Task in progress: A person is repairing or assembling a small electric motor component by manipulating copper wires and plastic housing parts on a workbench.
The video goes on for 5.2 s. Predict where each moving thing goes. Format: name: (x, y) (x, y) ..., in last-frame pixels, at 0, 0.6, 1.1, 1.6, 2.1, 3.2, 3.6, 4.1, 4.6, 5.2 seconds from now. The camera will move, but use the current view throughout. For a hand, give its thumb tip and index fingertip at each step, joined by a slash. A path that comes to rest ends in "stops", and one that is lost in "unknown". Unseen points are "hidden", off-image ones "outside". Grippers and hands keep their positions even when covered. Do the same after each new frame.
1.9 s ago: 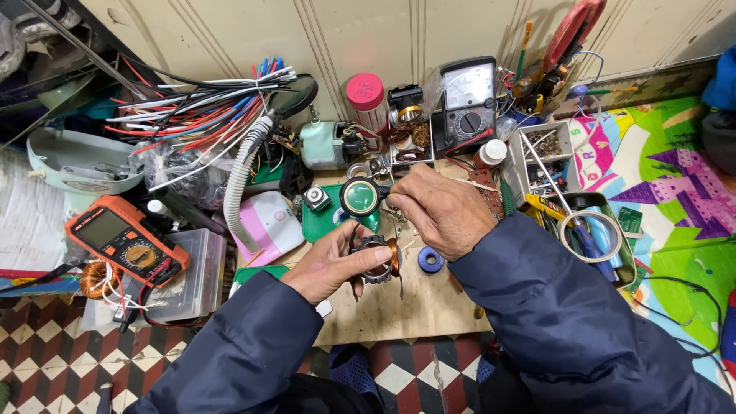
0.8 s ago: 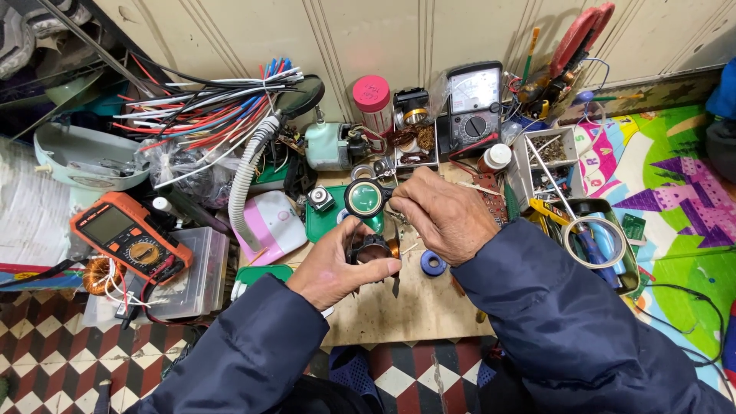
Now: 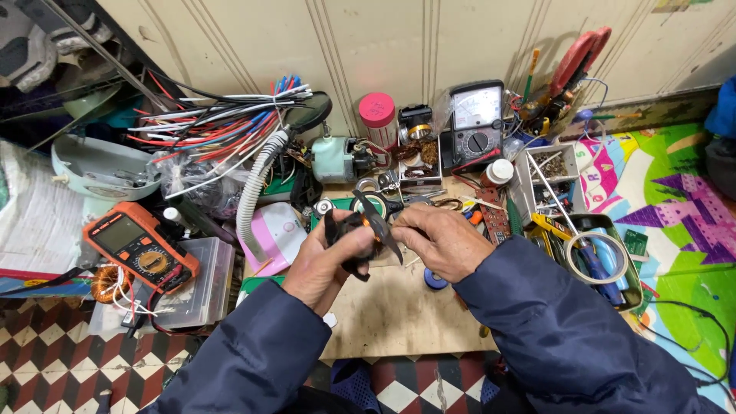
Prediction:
black plastic housing with copper-colored ring: (361, 235) (351, 225) (354, 226) (377, 257) (383, 272) (352, 229) (348, 226) (360, 244) (377, 264) (380, 268)
short thin wire: hidden (393, 227) (392, 228) hidden hidden (388, 230) (386, 244) hidden hidden hidden
left hand: (372, 232)/(362, 222) (351, 207)/(350, 214) (361, 210)/(348, 218) (391, 257)/(376, 245) (397, 273)/(385, 258) (346, 210)/(358, 216) (344, 208)/(346, 217) (375, 233)/(358, 232) (390, 258)/(378, 250) (391, 263)/(382, 258)
right hand: (393, 231)/(404, 241) (402, 235)/(408, 250) (398, 239)/(401, 254) (395, 223)/(397, 233) (397, 217)/(402, 224) (392, 242)/(400, 256) (391, 251)/(401, 266) (395, 244)/(398, 259) (398, 220)/(395, 230) (396, 217)/(395, 225)

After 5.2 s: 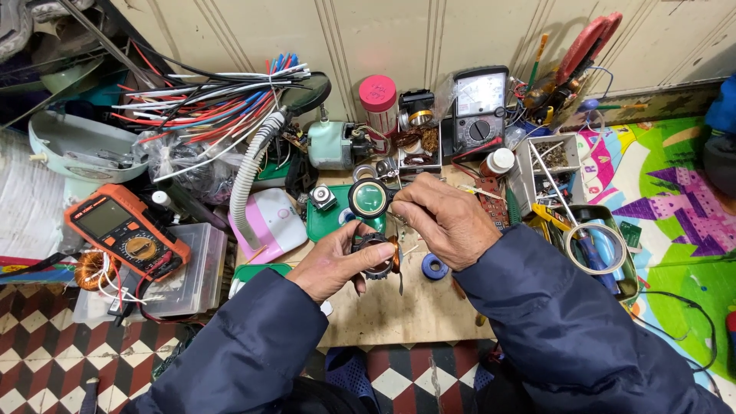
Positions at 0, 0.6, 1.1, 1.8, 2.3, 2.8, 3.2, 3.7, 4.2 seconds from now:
black plastic housing with copper-colored ring: (377, 254) (377, 255) (367, 245) (369, 248) (370, 251) (373, 254) (361, 230) (343, 212) (342, 210)
left hand: (389, 250)/(379, 244) (388, 244)/(375, 247) (378, 228)/(362, 240) (381, 240)/(366, 238) (391, 250)/(376, 234) (394, 256)/(379, 238) (362, 216)/(362, 212) (338, 188)/(346, 195) (340, 188)/(344, 193)
right hand: (397, 202)/(395, 210) (398, 195)/(397, 203) (408, 210)/(406, 224) (396, 204)/(393, 212) (390, 197)/(391, 203) (390, 199)/(393, 207) (389, 212)/(396, 223) (384, 223)/(391, 238) (382, 231)/(387, 238)

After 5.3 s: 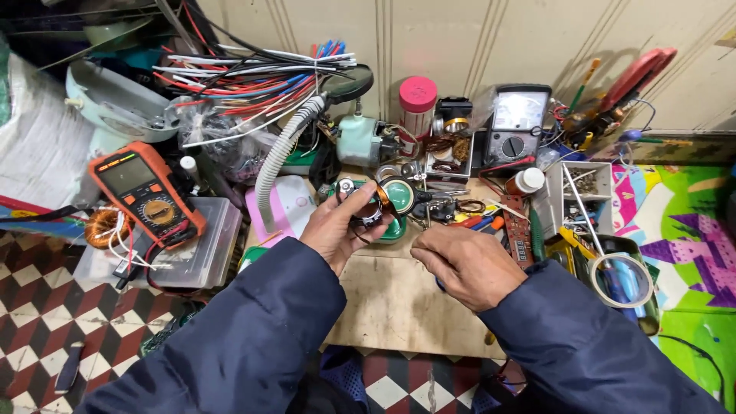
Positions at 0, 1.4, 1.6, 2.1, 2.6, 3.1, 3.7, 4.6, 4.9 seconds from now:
black plastic housing with copper-colored ring: (370, 207) (401, 249) (402, 249) (406, 261) (415, 256) (422, 241) (428, 252) (378, 206) (378, 209)
left hand: (373, 183)/(365, 195) (419, 234)/(399, 237) (420, 237)/(401, 241) (423, 254)/(406, 250) (433, 273)/(421, 242) (434, 268)/(425, 236) (440, 283)/(435, 242) (377, 183)/(376, 198) (384, 188)/(377, 201)
right hand: (417, 247)/(423, 259) (428, 223)/(427, 226) (432, 219)/(429, 223) (436, 211)/(432, 214) (441, 208)/(434, 211) (448, 217)/(442, 212) (452, 213)/(447, 213) (432, 223)/(430, 237) (433, 226)/(429, 240)

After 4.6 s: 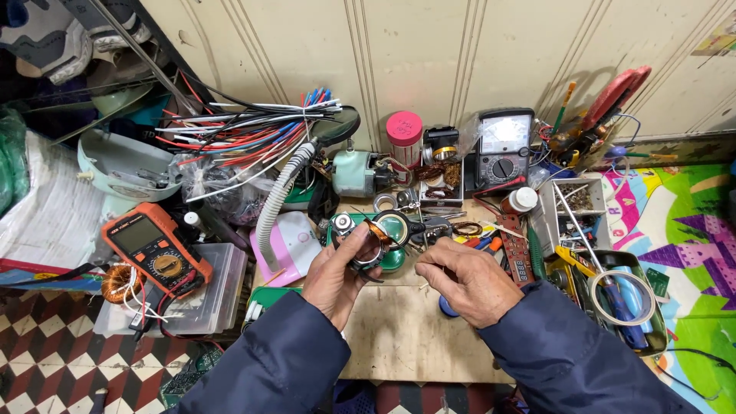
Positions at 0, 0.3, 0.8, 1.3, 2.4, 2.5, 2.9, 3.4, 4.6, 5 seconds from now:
black plastic housing with copper-colored ring: (368, 247) (368, 250) (400, 279) (407, 295) (379, 254) (378, 252) (375, 250) (392, 279) (387, 260) (379, 251)
left hand: (364, 226)/(366, 238) (371, 230)/(368, 241) (419, 277)/(402, 266) (424, 296)/(408, 284) (374, 230)/(380, 240) (374, 229)/(379, 239) (373, 229)/(372, 240) (405, 274)/(390, 267) (381, 241)/(386, 243) (373, 230)/(380, 240)
right hand: (421, 260)/(422, 273) (421, 265)/(420, 279) (430, 252)/(426, 260) (427, 248)/(429, 254) (422, 257)/(423, 269) (422, 257)/(424, 270) (423, 263)/(426, 278) (427, 258)/(432, 271) (422, 250)/(426, 264) (423, 252)/(425, 267)

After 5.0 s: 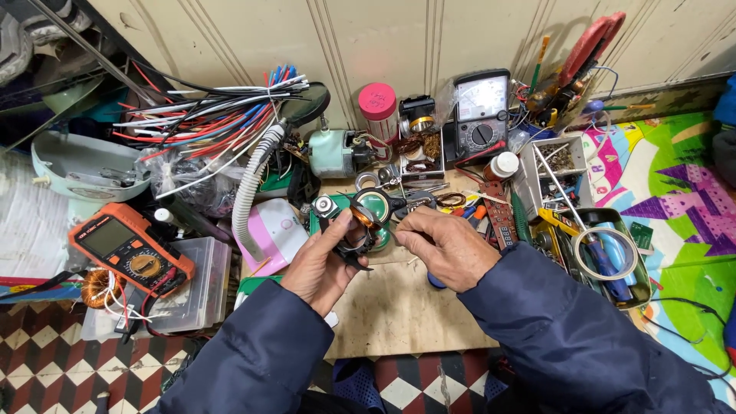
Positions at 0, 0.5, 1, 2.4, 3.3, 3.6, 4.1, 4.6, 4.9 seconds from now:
black plastic housing with copper-colored ring: (355, 232) (351, 226) (378, 258) (354, 226) (371, 249) (370, 244) (322, 214) (368, 256) (391, 272)
left hand: (347, 211)/(356, 221) (341, 207)/(347, 218) (390, 253)/(377, 249) (345, 204)/(354, 216) (383, 242)/(368, 237) (372, 223)/(368, 230) (312, 195)/(320, 202) (387, 256)/(373, 240) (409, 283)/(395, 263)
right hand: (400, 229)/(403, 244) (399, 239)/(404, 253) (411, 224)/(412, 236) (400, 231)/(403, 244) (416, 222)/(417, 237) (426, 209)/(428, 222) (412, 258)/(417, 272) (415, 230)/(413, 244) (420, 217)/(414, 227)

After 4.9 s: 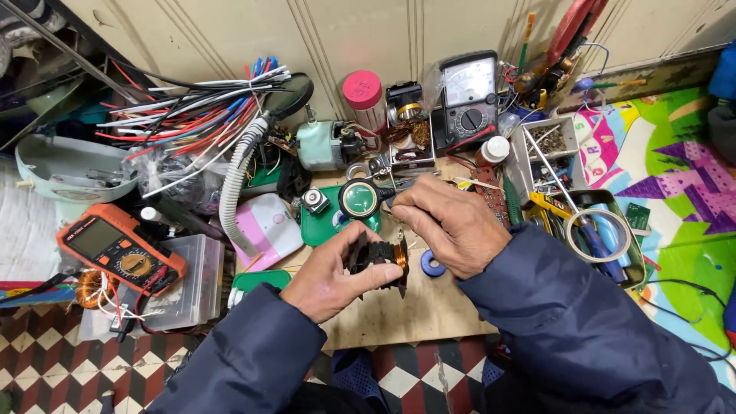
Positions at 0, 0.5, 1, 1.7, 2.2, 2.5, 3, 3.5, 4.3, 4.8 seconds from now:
black plastic housing with copper-colored ring: (377, 263) (352, 230) (330, 216) (366, 245) (374, 258) (361, 244) (332, 220) (340, 223) (376, 262) (334, 223)
left hand: (395, 273)/(382, 254) (352, 217)/(353, 210) (321, 193)/(333, 200) (387, 253)/(369, 234) (392, 266)/(379, 247) (365, 235)/(364, 227) (321, 196)/(333, 211) (352, 214)/(338, 211) (394, 275)/(378, 254) (328, 203)/(334, 212)
right hand: (401, 206)/(396, 216) (392, 218)/(394, 230) (387, 228)/(389, 243) (391, 215)/(396, 231) (394, 206)/(395, 217) (388, 213)/(394, 222) (384, 224)/(388, 240) (384, 234)/(391, 246) (392, 211)/(397, 223) (381, 232)/(389, 243)

